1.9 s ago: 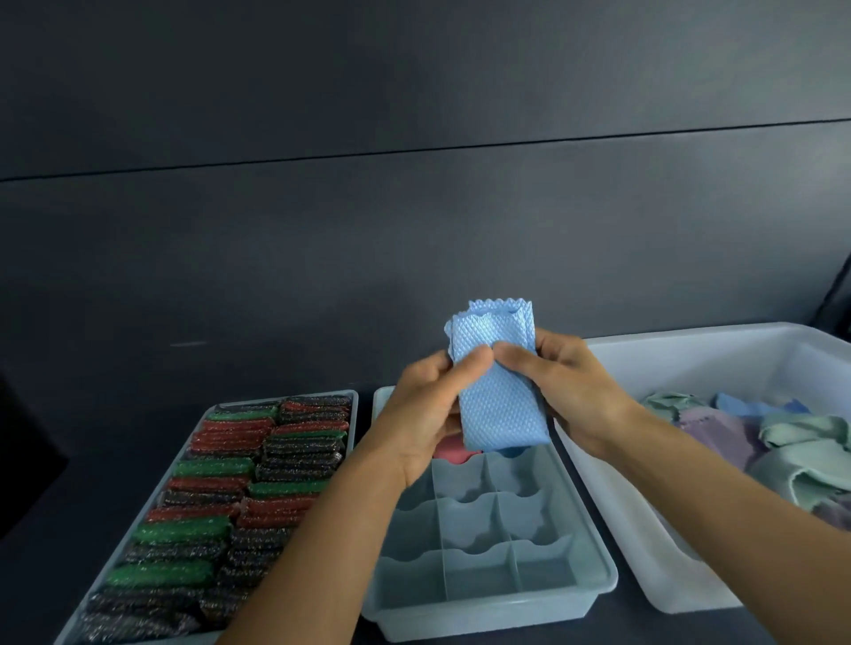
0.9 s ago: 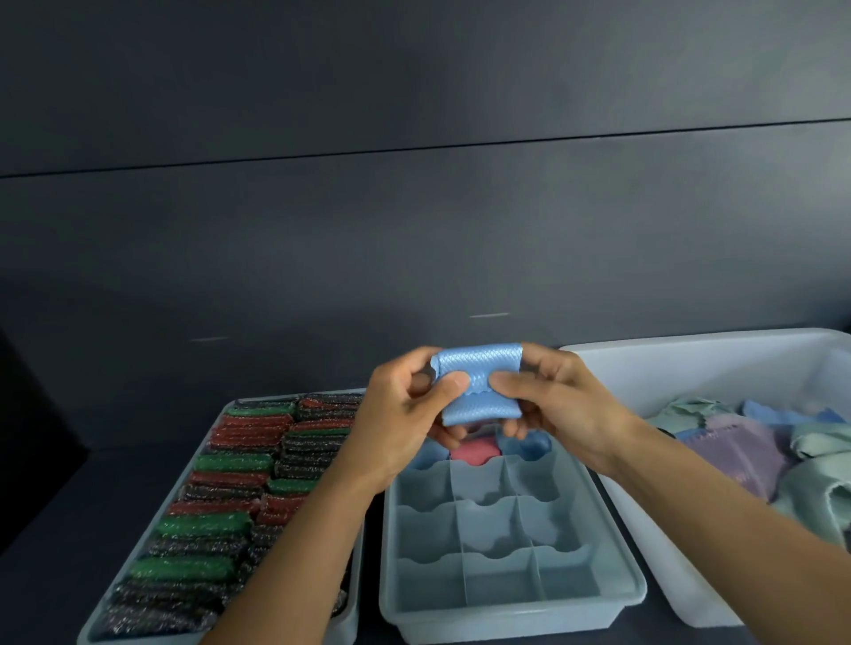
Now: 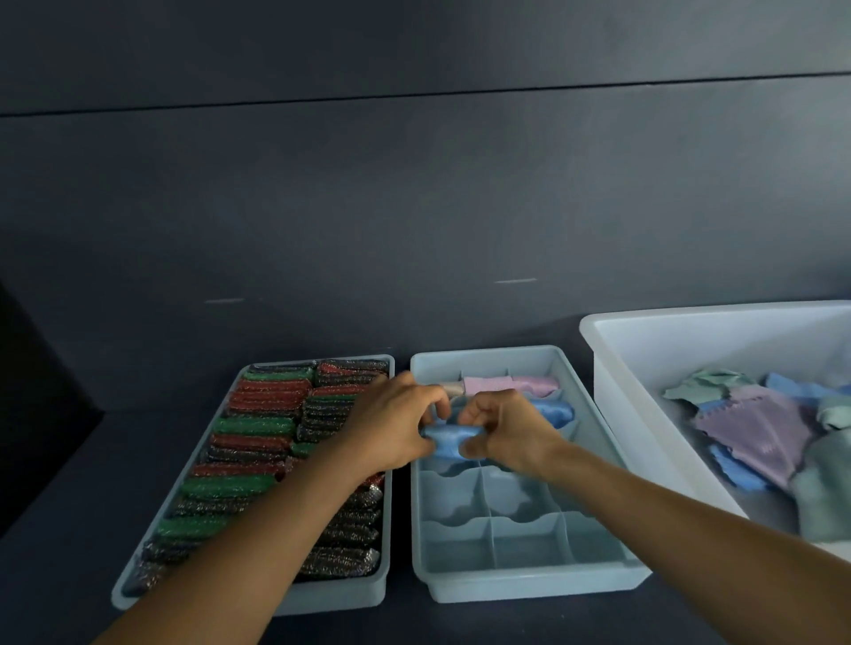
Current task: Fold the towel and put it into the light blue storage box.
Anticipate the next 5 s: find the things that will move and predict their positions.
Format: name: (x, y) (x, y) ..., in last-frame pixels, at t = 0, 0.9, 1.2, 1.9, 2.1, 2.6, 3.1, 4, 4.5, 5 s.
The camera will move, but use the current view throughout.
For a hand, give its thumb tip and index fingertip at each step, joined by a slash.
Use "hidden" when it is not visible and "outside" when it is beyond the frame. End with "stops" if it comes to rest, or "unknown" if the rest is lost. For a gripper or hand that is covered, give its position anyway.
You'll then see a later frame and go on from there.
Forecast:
blue cloth: (452, 440) (451, 457) stops
lilac cloth: (758, 431) (758, 431) (758, 431) (731, 332) (738, 299) (667, 218) (593, 281) (569, 297) (585, 282) (563, 317)
left hand: (435, 437)/(451, 409) (439, 413)/(453, 395) (585, 393)/(595, 377) (680, 346)/(628, 279) (683, 291)/(652, 271) (604, 141)/(602, 133) (556, 130)/(552, 134) (550, 173)/(543, 129) (544, 362)/(542, 367) (507, 357)/(526, 379)
right hand: (466, 453)/(461, 435) (468, 428)/(450, 425) (665, 360)/(666, 365) (737, 316)/(755, 318) (753, 252)/(745, 248) (678, 145)/(662, 158) (610, 149)/(609, 191) (551, 225)/(539, 195) (616, 179)/(621, 167) (577, 257)/(586, 251)

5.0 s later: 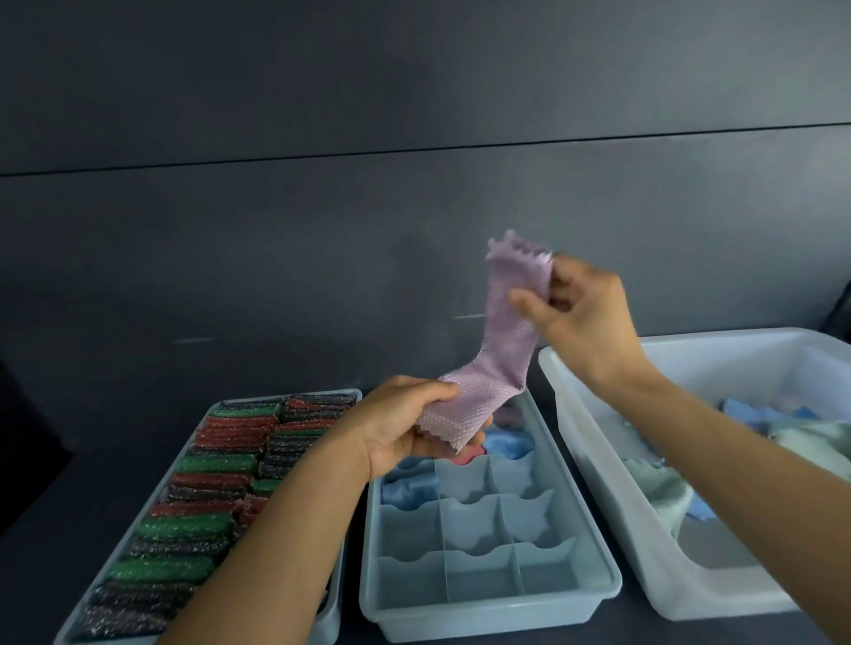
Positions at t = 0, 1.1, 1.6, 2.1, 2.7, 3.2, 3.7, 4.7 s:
lilac cloth: (499, 352) (480, 358) (467, 389) (454, 384) (460, 428) (459, 478) (471, 487) (471, 487)
pale green cloth: (661, 492) (661, 492) (661, 492) (661, 492) (661, 492) (661, 492) (661, 492) (668, 373)
left hand: (456, 390)/(476, 411) (477, 352)/(479, 364) (438, 346)/(459, 341) (450, 374)/(455, 365) (448, 428)/(449, 417) (461, 489)/(457, 468) (474, 453)/(482, 450) (646, 377)/(560, 326)
right hand: (514, 297)/(519, 291) (487, 315)/(477, 322) (490, 361)/(476, 362) (464, 366)/(452, 373) (469, 418)/(461, 412) (463, 481)/(466, 465) (551, 394)/(537, 391) (683, 343)/(661, 343)

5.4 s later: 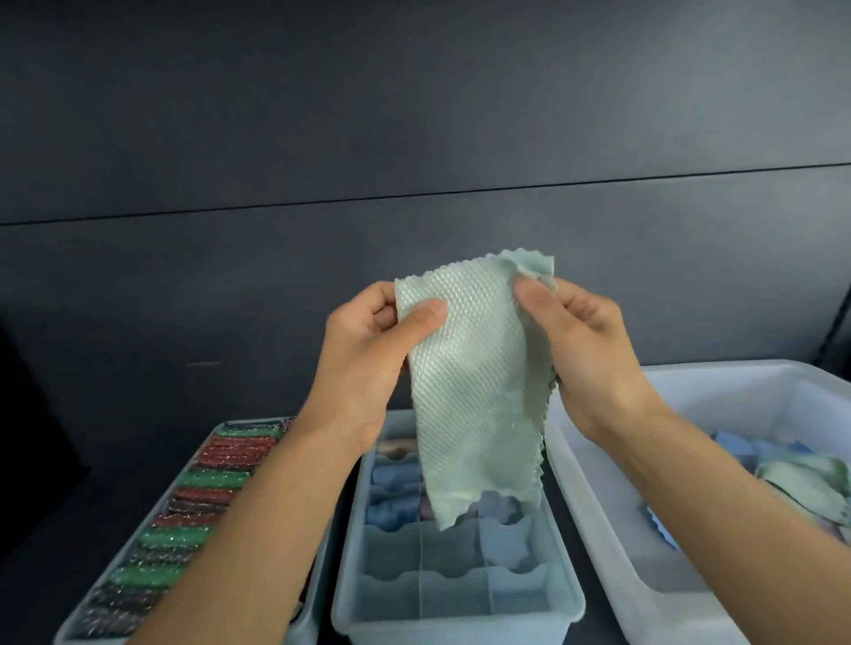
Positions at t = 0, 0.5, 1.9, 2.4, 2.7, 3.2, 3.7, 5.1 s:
pale green cloth: (476, 383) (441, 390) (483, 380) (445, 438) (441, 444) (464, 405) (461, 442) (489, 467)
left hand: (439, 312)/(437, 297) (431, 299)/(418, 308) (492, 382)/(488, 430) (415, 359)/(469, 404) (445, 380)/(463, 409) (397, 358)/(472, 397) (448, 405)/(458, 402) (493, 487)/(494, 463)
right hand: (517, 283)/(500, 309) (472, 299)/(486, 338) (484, 292)/(483, 282) (472, 433)/(451, 428) (475, 454)/(444, 448) (471, 386)/(464, 396) (484, 405)/(464, 406) (504, 467)/(493, 431)

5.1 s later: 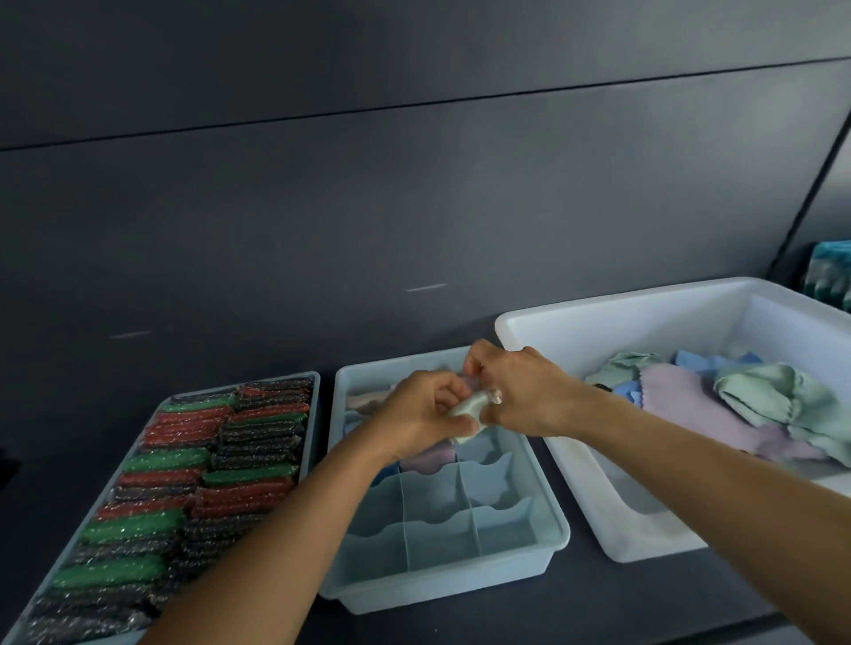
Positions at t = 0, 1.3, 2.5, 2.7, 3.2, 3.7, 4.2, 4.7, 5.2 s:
pale green cloth: (471, 412) (479, 450) stops
blue cloth: hidden (614, 349) (475, 328) (483, 342) (488, 308) (480, 322) (457, 369) (478, 325) (467, 355)
left hand: (473, 430)/(473, 406) (512, 374)/(510, 354) (439, 181)/(468, 210) (467, 215)/(477, 226) (484, 225)/(493, 249) (462, 319)/(503, 328) (437, 311)/(478, 325) (390, 289)/(479, 325) (454, 316)/(456, 311)
right hand: (484, 410)/(471, 374) (617, 312)/(627, 307) (474, 203)/(502, 203) (469, 207)/(501, 196) (468, 200)/(479, 189) (487, 235)/(519, 223) (505, 397)/(466, 389) (483, 301)/(481, 327) (473, 324)/(451, 311)

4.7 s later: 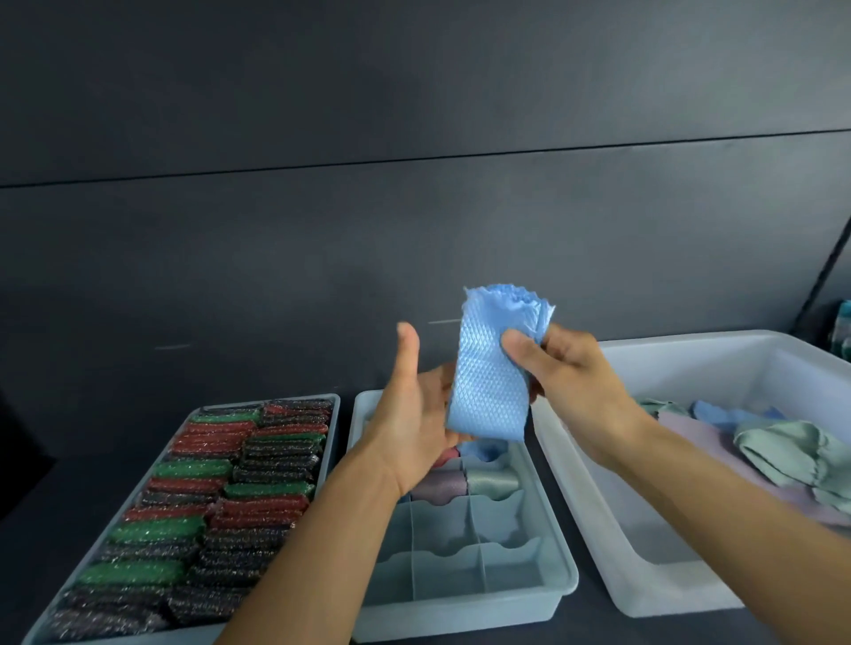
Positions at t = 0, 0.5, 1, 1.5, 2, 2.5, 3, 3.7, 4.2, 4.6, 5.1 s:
blue cloth: (496, 363) (484, 390) (460, 411) (405, 434) (375, 517) (369, 541) (373, 539) stops
lilac cloth: (711, 446) (711, 446) (711, 446) (711, 446) (711, 446) (711, 446) (711, 446) (732, 478) (757, 491) (702, 445) (648, 323)
blue cloth: (731, 415) (731, 415) (731, 415) (731, 415) (731, 415) (731, 415) (731, 415) (731, 415) (661, 439) (625, 429) (636, 438)
left hand: (415, 323)/(496, 361) (474, 353)/(475, 348) (459, 387)/(466, 387) (389, 430)/(399, 419) (364, 518)/(374, 490) (351, 513)/(371, 488) (478, 458)/(486, 430) (604, 458)/(604, 462) (606, 460)/(603, 457) (585, 377)/(595, 339) (606, 278)/(616, 282)
right hand: (501, 339)/(499, 364) (491, 361)/(471, 347) (495, 374)/(463, 379) (430, 422)/(407, 414) (387, 530)/(388, 509) (389, 526)/(376, 521) (530, 420)/(525, 429) (683, 474)/(690, 457) (658, 435)/(704, 446) (658, 375)/(672, 392) (721, 245)/(686, 280)

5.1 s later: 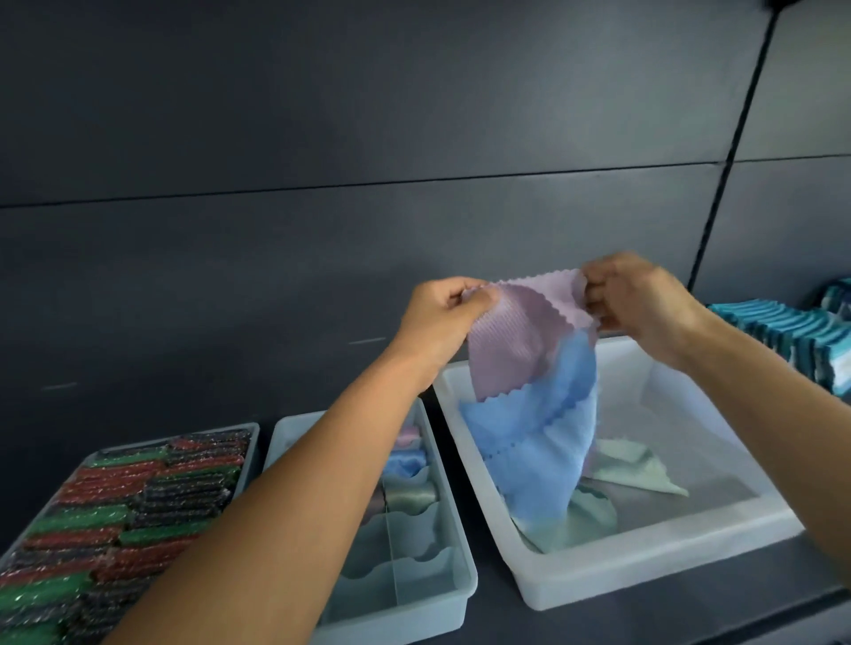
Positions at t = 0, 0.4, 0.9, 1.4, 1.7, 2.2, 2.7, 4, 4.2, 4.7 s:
lilac cloth: (521, 332) (534, 338) (390, 362) (367, 382) (376, 390) (348, 398) (342, 357) (333, 407) (328, 410) (357, 386)
blue cloth: (539, 439) (539, 509) stops
left hand: (493, 294)/(501, 297) (509, 230)/(521, 229) (445, 227)/(456, 215) (325, 271)/(318, 272) (340, 268)/(341, 265) (327, 300)/(332, 261) (380, 388)/(381, 383) (319, 338)/(348, 361) (322, 362)/(337, 365) (338, 360)/(365, 374)
right hand: (579, 262)/(558, 293) (535, 241)/(537, 247) (435, 265)/(462, 257) (392, 278)/(417, 285) (360, 267)/(381, 274) (370, 275)/(347, 258) (324, 211)/(342, 211) (349, 434)/(337, 430) (401, 424)/(322, 382) (371, 359)/(363, 380)

